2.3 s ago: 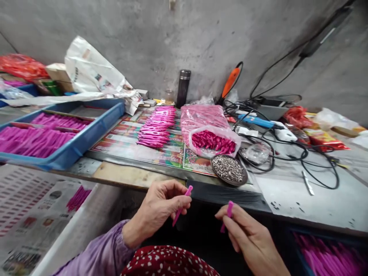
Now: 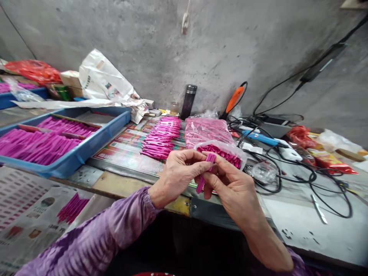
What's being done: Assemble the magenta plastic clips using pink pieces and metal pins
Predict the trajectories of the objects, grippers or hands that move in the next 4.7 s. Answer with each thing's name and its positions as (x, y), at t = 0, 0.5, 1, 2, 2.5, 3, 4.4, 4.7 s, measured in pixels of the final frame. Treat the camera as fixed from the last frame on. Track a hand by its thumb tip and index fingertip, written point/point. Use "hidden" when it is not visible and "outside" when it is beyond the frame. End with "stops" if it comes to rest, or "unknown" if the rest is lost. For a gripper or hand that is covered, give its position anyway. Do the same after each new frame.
magenta plastic clip arm: (204, 172) (192, 221) (200, 199) (186, 199) (186, 200) (186, 200) (193, 241) (193, 244)
magenta plastic clip arm: (208, 172) (195, 223) (203, 199) (187, 200) (187, 202) (188, 201) (194, 243) (194, 246)
left hand: (219, 163)/(213, 168) (212, 213)/(202, 217) (203, 204)/(205, 205) (189, 200)/(192, 199) (189, 201)/(192, 201) (189, 200)/(192, 201) (195, 242)/(199, 244) (195, 245)/(199, 246)
right hand: (202, 170)/(198, 155) (205, 204)/(199, 205) (202, 196)/(199, 198) (227, 161)/(226, 162) (226, 163)/(224, 163) (225, 160)/(222, 160) (214, 231)/(207, 235) (213, 233)/(204, 239)

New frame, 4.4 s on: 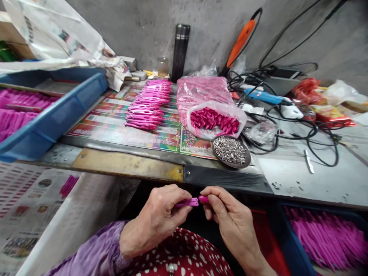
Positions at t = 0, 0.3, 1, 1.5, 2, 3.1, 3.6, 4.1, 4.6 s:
magenta plastic clip arm: (186, 203) (186, 205) (184, 211) (181, 213) (182, 212) (180, 215) (179, 218) (180, 217) (182, 215)
magenta plastic clip arm: (187, 205) (187, 207) (185, 212) (182, 214) (183, 213) (181, 217) (180, 219) (181, 218) (183, 215)
small pink tip piece: (204, 199) (201, 202) (197, 208) (195, 210) (200, 208) (192, 212) (191, 216) (192, 215) (194, 213)
left hand: (188, 204)/(192, 205) (188, 206)/(192, 207) (186, 212)/(190, 211) (183, 213)/(186, 213) (183, 212)/(186, 213) (183, 215)/(184, 216) (183, 216)/(183, 220) (184, 214)/(183, 217) (185, 213)/(184, 216)
right hand: (208, 193)/(200, 197) (206, 195)/(197, 200) (197, 212)/(192, 205) (194, 210)/(190, 208) (199, 205)/(195, 208) (191, 215)/(186, 211) (189, 217)/(184, 217) (188, 216)/(185, 215) (191, 215)/(186, 213)

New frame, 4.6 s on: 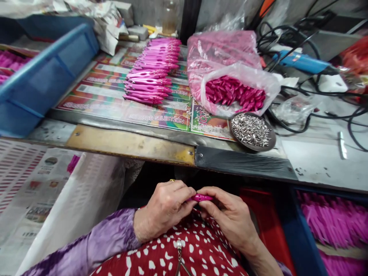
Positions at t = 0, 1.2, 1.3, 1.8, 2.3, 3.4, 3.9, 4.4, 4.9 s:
magenta plastic clip arm: (191, 199) (200, 178) (200, 179) (202, 186) (203, 189) (201, 175) (201, 175) (196, 183) (200, 186)
magenta plastic clip arm: (193, 199) (201, 180) (200, 180) (203, 188) (204, 191) (201, 176) (202, 177) (197, 184) (201, 187)
small pink tip piece: (205, 198) (213, 177) (213, 178) (210, 185) (207, 189) (211, 174) (212, 174) (210, 180) (209, 185)
left hand: (195, 198)/(194, 199) (197, 176)/(204, 178) (198, 177)/(204, 179) (199, 185)/(200, 190) (199, 187)/(201, 190) (197, 174)/(202, 176) (197, 174)/(203, 175) (195, 182)/(198, 185) (203, 186)/(201, 189)
right hand: (201, 200)/(196, 197) (255, 146)/(250, 147) (255, 145)/(250, 148) (222, 179)/(222, 187) (215, 182)/(211, 190) (256, 148)/(252, 144) (255, 146)/(250, 147) (230, 172)/(228, 179) (219, 184)/(217, 192)

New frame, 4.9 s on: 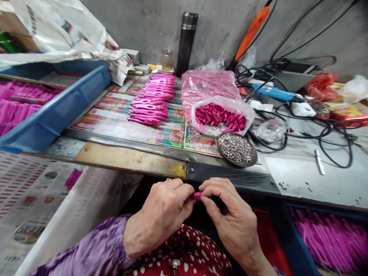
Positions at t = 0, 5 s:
right hand: (206, 194)/(204, 201) (343, 253)/(336, 253)

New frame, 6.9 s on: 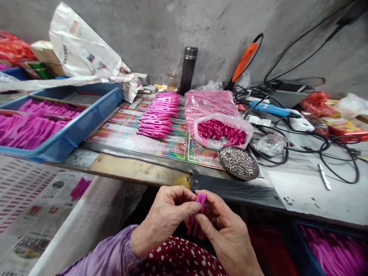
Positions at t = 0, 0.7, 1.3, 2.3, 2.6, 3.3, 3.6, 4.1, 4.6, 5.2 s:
magenta plastic clip arm: (194, 213) (192, 210) (201, 167) (208, 174) (208, 175) (212, 148) (205, 175) (212, 177) (195, 172) (187, 170)
magenta plastic clip arm: (199, 214) (197, 211) (205, 167) (211, 175) (211, 176) (216, 149) (209, 177) (215, 178) (197, 174) (188, 171)
left hand: (207, 204)/(200, 209) (202, 200)/(198, 208) (215, 155)/(211, 162) (219, 172)/(213, 173) (220, 173)/(214, 174) (232, 135)/(224, 143) (225, 166)/(213, 170) (216, 183)/(215, 181) (200, 175)/(204, 174) (189, 171)/(192, 172)
right hand: (196, 212)/(194, 194) (191, 209)/(189, 191) (200, 165)/(198, 148) (207, 176)/(208, 159) (205, 178)/(207, 161) (209, 145)/(207, 132) (216, 163)/(210, 156) (215, 176)/(212, 176) (214, 156)/(213, 162) (219, 133)/(218, 134)

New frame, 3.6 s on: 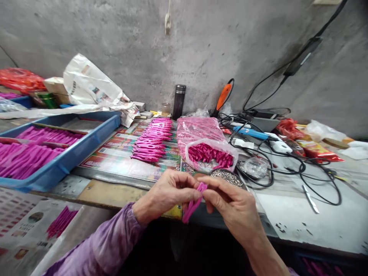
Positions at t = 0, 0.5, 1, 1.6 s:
magenta plastic clip arm: (193, 202) (200, 203) (186, 198) (178, 196)
magenta plastic clip arm: (196, 204) (203, 205) (187, 200) (179, 197)
left hand: (208, 193)/(200, 197) (204, 210)/(204, 208) (190, 201)/(193, 200) (179, 197)/(183, 198)
right hand: (201, 190)/(197, 182) (202, 203)/(200, 203) (202, 182)/(202, 187) (209, 156)/(208, 157)

